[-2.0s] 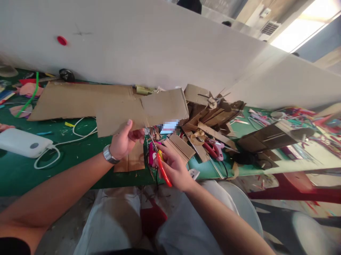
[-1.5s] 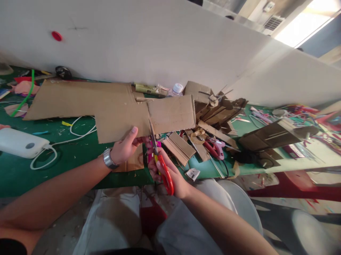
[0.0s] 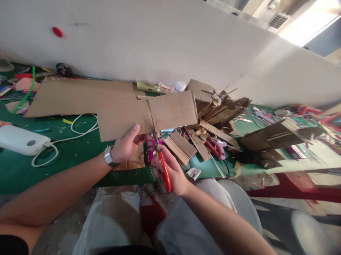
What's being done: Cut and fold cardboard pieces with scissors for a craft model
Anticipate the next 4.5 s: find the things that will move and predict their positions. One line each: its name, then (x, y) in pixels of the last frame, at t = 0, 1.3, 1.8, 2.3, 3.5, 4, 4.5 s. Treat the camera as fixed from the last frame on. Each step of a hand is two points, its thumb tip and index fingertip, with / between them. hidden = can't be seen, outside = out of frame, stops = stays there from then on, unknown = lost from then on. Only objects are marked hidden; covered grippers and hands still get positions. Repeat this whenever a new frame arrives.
creased cardboard strip: (148, 116) hidden hidden (153, 124) (155, 127) (152, 128) (146, 123)
right hand: (155, 156)/(153, 154) (157, 156)/(155, 157) (155, 155)/(152, 159) (155, 156)/(153, 158) (151, 155)/(150, 155) (150, 157)/(152, 159) (153, 154)/(148, 149)

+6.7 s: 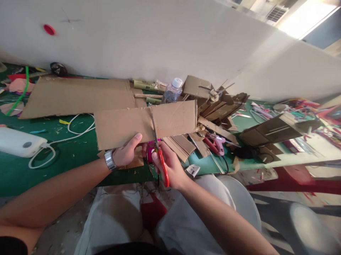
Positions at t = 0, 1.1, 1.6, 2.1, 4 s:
red and yellow scissors: (159, 152) (158, 154) (175, 148) (207, 140) (186, 147)
creased cardboard strip: (148, 124) hidden (137, 106) (147, 125) (156, 151)
right hand: (147, 156)/(147, 150) (146, 158)/(149, 153) (168, 148)/(166, 148) (184, 136)/(195, 133) (179, 155)/(174, 145)

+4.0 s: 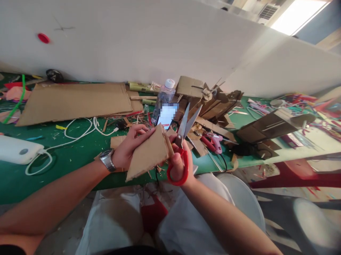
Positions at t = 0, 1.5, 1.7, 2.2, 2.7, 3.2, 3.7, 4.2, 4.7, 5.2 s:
red and yellow scissors: (179, 146) (158, 155) (150, 157) (149, 162) (175, 149) (177, 140) (187, 135) (189, 134) (170, 144) (159, 152)
creased cardboard strip: (150, 152) hidden (128, 111) (126, 114) (135, 126) (146, 139) (153, 134) (157, 132) (143, 134) (126, 113)
right hand: (172, 155)/(168, 145) (148, 163)/(143, 152) (143, 189)/(136, 152) (150, 166)/(133, 158) (163, 155)/(165, 146) (163, 145)/(170, 140) (172, 138)/(180, 134) (174, 136)/(182, 132) (161, 147)/(160, 138) (151, 159)/(144, 145)

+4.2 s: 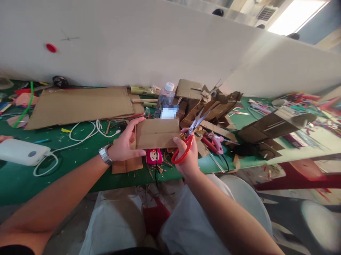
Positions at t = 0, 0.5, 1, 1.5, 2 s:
red and yellow scissors: (189, 135) (170, 144) (160, 153) (153, 166) (153, 173)
creased cardboard strip: (158, 133) (144, 136) (128, 116) (118, 118) (123, 122)
left hand: (145, 154)/(144, 119) (135, 127)/(133, 125) (118, 116)/(124, 119) (114, 113)/(121, 117) (116, 113)/(123, 119)
right hand: (174, 138)/(182, 134) (162, 147)/(161, 139) (153, 160)/(146, 147) (146, 198)/(140, 159) (149, 189)/(141, 168)

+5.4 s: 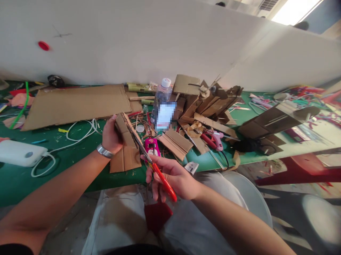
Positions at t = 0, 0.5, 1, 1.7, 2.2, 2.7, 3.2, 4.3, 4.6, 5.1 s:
red and yellow scissors: (151, 162) (153, 160) (155, 160) (157, 161) (161, 161) (162, 163) (162, 157) stops
creased cardboard strip: hidden (127, 129) (128, 130) (132, 130) (136, 132) (136, 132) (134, 133) stops
right hand: (153, 175)/(141, 156) (158, 173)/(142, 155) (159, 174)/(143, 156) (158, 170)/(147, 155) (165, 167)/(149, 156) (164, 170)/(151, 155) (164, 164)/(152, 151) (170, 163)/(153, 155) (169, 164)/(152, 158) (170, 162)/(152, 158)

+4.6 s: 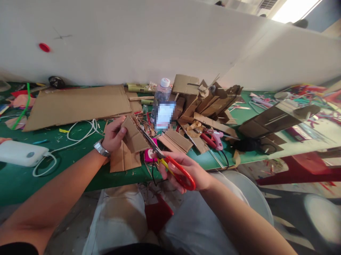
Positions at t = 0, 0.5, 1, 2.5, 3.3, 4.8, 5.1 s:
red and yellow scissors: (163, 157) (162, 156) (162, 156) (189, 146) hidden (194, 150) (194, 150)
creased cardboard strip: (135, 134) (134, 134) (135, 134) (118, 123) hidden (149, 153) (149, 152)
small folded cardboard piece: (175, 141) (175, 141) (175, 141) (175, 141) (171, 143) (161, 158) (161, 158)
left hand: (126, 128)/(130, 129) (127, 129)/(129, 129) (127, 129)/(129, 127) (116, 115)/(118, 122) unknown
right hand: (168, 163)/(152, 157) (169, 161)/(151, 158) (167, 160)/(152, 160) (187, 148)/(184, 138) (165, 149)/(168, 130) (141, 186)/(157, 129) (143, 186)/(156, 130)

